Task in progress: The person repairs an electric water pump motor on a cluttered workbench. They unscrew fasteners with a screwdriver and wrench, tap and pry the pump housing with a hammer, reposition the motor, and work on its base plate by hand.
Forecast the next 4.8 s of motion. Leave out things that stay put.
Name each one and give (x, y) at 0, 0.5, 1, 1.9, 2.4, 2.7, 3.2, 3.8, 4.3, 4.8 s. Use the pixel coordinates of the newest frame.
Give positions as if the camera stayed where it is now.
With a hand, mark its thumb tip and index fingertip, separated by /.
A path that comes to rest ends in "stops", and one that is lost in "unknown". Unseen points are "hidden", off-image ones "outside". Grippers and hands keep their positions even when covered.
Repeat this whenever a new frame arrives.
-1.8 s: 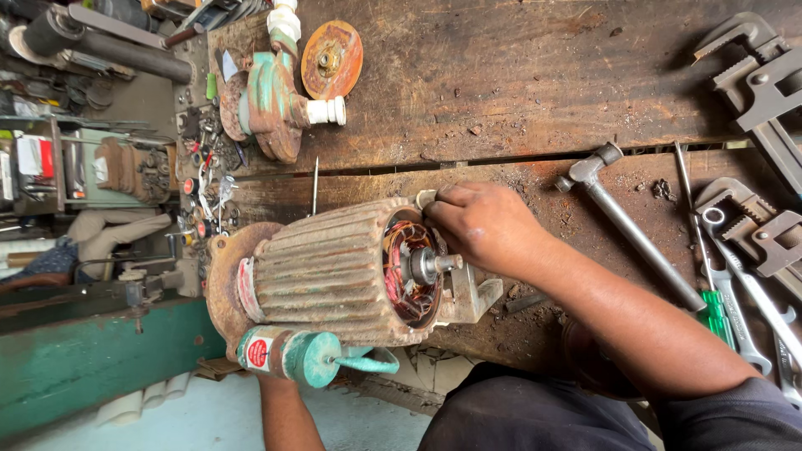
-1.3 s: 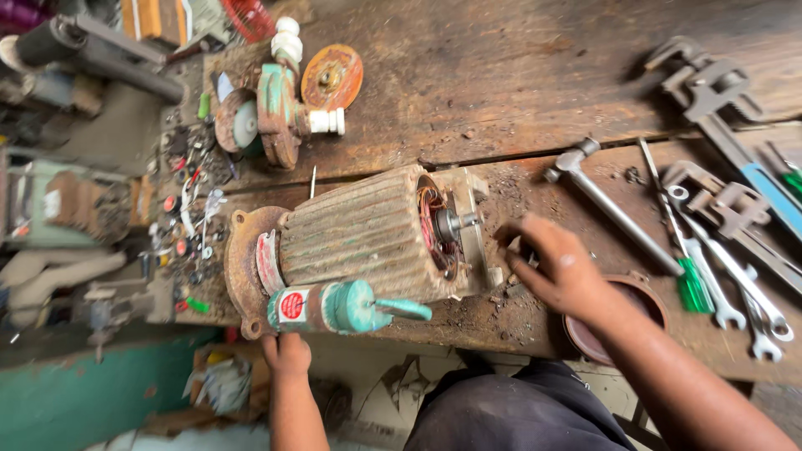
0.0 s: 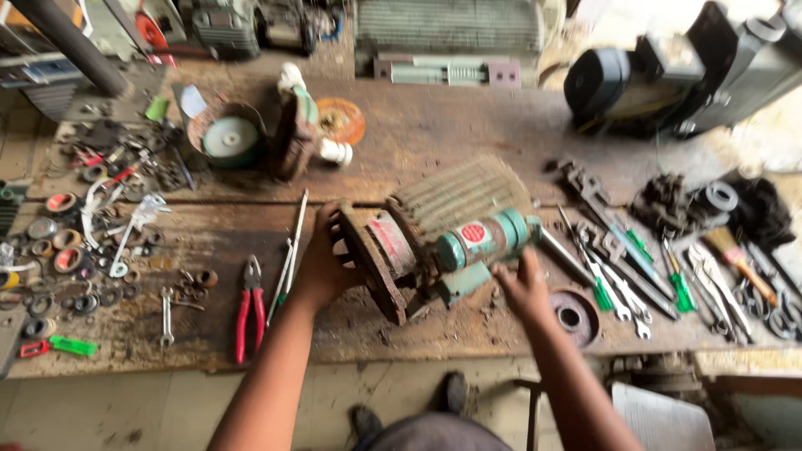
long steel ring spanner: (281, 276) (281, 276) (281, 276) (281, 276) (281, 276) (281, 276) (273, 281) (448, 383) (474, 361) (366, 390)
left hand: (376, 277)/(346, 203) (361, 298)/(308, 244) (358, 335)/(359, 331) (260, 337)/(340, 314) (290, 303)/(277, 296) (291, 268)/(284, 266) (281, 271)/(284, 269) (419, 378)/(424, 371) (382, 365)/(393, 382) (367, 366)/(383, 364)
right hand: (482, 259)/(494, 241) (484, 264)/(492, 230) (467, 341)/(459, 334) (340, 316)/(331, 300) (360, 381)/(362, 368) (359, 414)/(363, 404) (408, 416)/(413, 404) (491, 404)/(481, 393) (502, 370)/(494, 369) (526, 284)/(514, 261)

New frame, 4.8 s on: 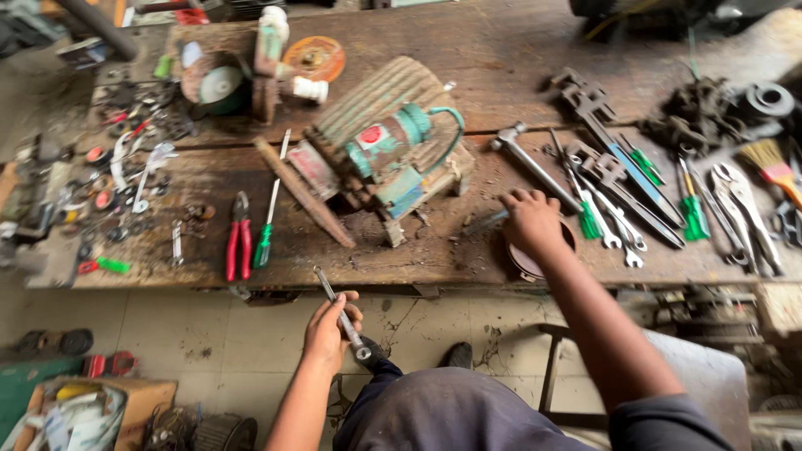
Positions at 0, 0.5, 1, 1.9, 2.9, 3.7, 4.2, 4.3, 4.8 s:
long steel ring spanner: (341, 313) (303, 296) (258, 195) (306, 174) (299, 176) (296, 165) (324, 106) (332, 112) (327, 114)
grey steel chisel: (489, 220) (490, 216) (561, 232) (410, 236) (424, 246) (399, 236) (408, 269) (400, 265) (394, 256)
left hand: (341, 292)/(359, 292) (299, 274)/(315, 267) (255, 195)/(264, 190) (307, 162)/(309, 154) (302, 160)/(307, 156) (305, 149)/(308, 148) (327, 114)/(318, 133) stops
right hand: (505, 215)/(493, 190) (491, 219)/(489, 198) (559, 221)/(567, 212) (407, 239)/(451, 240) (427, 252)/(460, 254) (403, 236)/(414, 234) (407, 269)/(423, 257) (396, 259)/(410, 250) (394, 252)/(402, 245)

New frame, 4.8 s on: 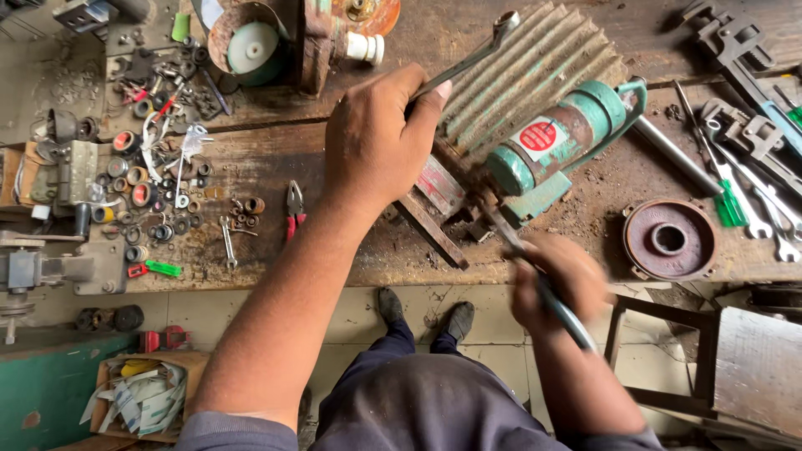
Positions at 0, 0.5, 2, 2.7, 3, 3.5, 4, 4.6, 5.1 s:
long steel ring spanner: (432, 85) (436, 81) (447, 82) (452, 82) (456, 81) (461, 86) (455, 127) (455, 146) (461, 142)
grey steel chisel: (539, 278) (530, 279) (537, 296) (558, 300) (553, 288) (637, 305) (676, 330) (625, 389) (634, 345)
left hand: (443, 86)/(419, 111) (444, 84)/(423, 104) (453, 84)/(435, 97) (453, 88)/(434, 104) (458, 88)/(441, 100) (465, 90)/(449, 101) (460, 133)/(440, 139) (453, 152)/(438, 145) (453, 159)/(441, 140)
right hand: (525, 266)/(534, 256) (516, 262)/(528, 248) (520, 247)/(520, 238) (540, 239)/(544, 228) (522, 231)/(528, 226) (555, 280)/(571, 252) (594, 315)/(622, 294) (580, 310)/(611, 288) (580, 284)/(600, 275)

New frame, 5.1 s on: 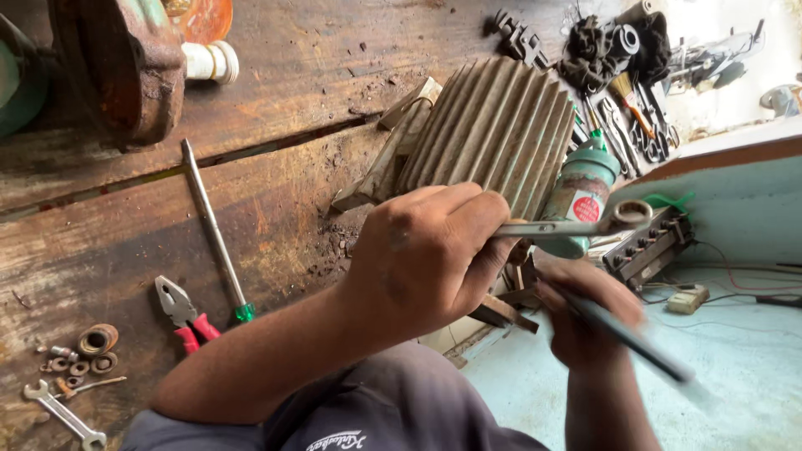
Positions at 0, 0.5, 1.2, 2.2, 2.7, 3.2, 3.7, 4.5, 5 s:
long steel ring spanner: (514, 229) (495, 223) (481, 180) (435, 138) (444, 125) (451, 134) (455, 134) (452, 132) (453, 122)
grey steel chisel: (608, 321) (640, 291) (595, 300) (500, 259) (541, 265) (557, 263) (543, 256) stops
left hand: (502, 244)/(489, 229) (492, 234)/(478, 226) (487, 182)/(465, 196) (445, 143)/(420, 158) (449, 136)/(425, 139) (454, 144)/(434, 153) (460, 144)/(439, 157) (458, 139)/(437, 155) (453, 138)/(434, 129)
right hand: (547, 285)/(558, 274) (593, 284)/(618, 269) (592, 320)/(581, 280) (468, 253)/(484, 235) (514, 261)/(522, 245) (498, 243)/(506, 225) (513, 251)/(521, 237) (504, 240)/(511, 223) (501, 235)/(504, 225)

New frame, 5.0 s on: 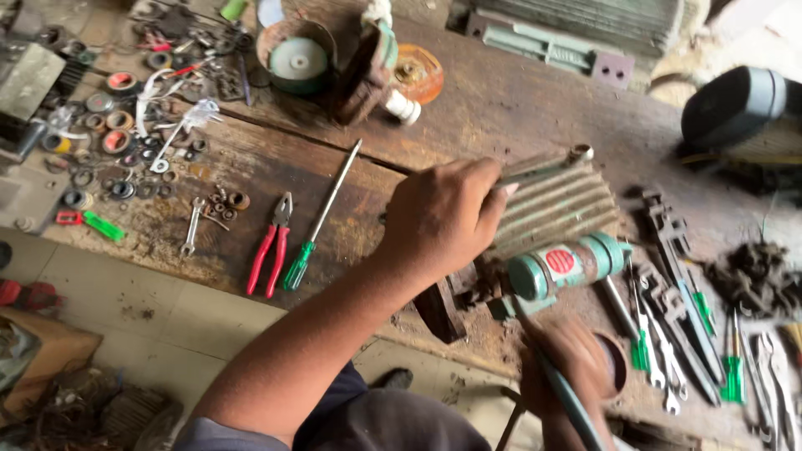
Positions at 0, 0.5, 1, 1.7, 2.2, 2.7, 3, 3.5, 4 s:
long steel ring spanner: (508, 178) (509, 178) (510, 174) (525, 164) (550, 176) stops
grey steel chisel: (558, 380) (562, 374) (566, 381) (578, 311) (648, 354) (632, 310) (636, 309) (623, 326) (611, 331)
left hand: (502, 188)/(493, 177) (505, 186)/(492, 182) (509, 179)/(494, 177) (525, 174)/(505, 181) (547, 188)/(534, 172) (556, 193)/(537, 182) (556, 194)/(535, 180) (550, 191)/(537, 169) (550, 197)/(538, 174)
right hand: (522, 327)/(529, 317) (519, 318)/(530, 311) (520, 306)/(533, 299) (547, 322)/(560, 306) (597, 325)/(606, 312) (611, 330)/(617, 298) (601, 315)/(613, 296) (586, 302)/(603, 293) (584, 319)/(597, 315)

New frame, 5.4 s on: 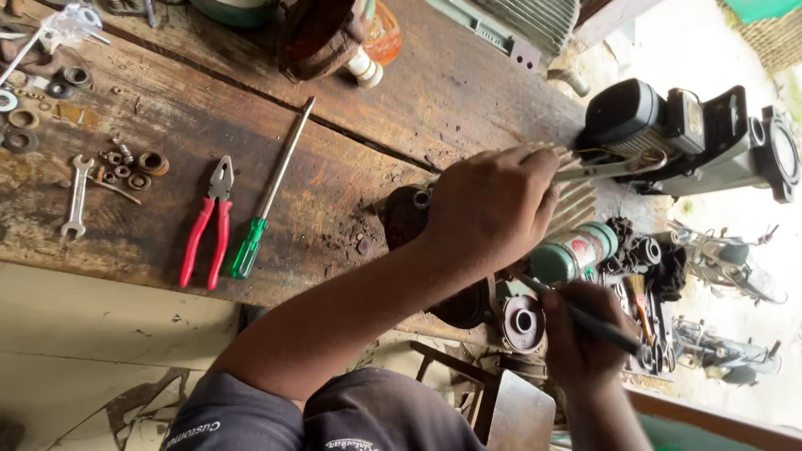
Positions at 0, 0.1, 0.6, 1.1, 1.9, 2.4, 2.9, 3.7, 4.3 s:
long steel ring spanner: (559, 175) (559, 175) (554, 174) (561, 173) (562, 176) (522, 164) (482, 150) (512, 151) (514, 158)
grey steel chisel: (579, 314) (595, 332) (570, 305) (612, 340) (558, 327) (506, 340) (480, 327) (463, 325) (466, 343)
left hand: (555, 190)/(540, 175) (553, 190)/(538, 174) (551, 188)/(546, 164) (557, 186)/(548, 163) (553, 193)/(544, 171) (526, 173)/(506, 170) (498, 160)/(467, 154) (516, 164)/(514, 142) (523, 169)/(515, 152)
right hand: (556, 301)/(566, 297) (570, 306)/(582, 301) (552, 297)/(561, 292) (595, 321)/(603, 318) (539, 308)/(552, 303) (507, 346)/(502, 323) (478, 328)/(485, 317) (465, 321)/(473, 318) (478, 315)/(484, 305)

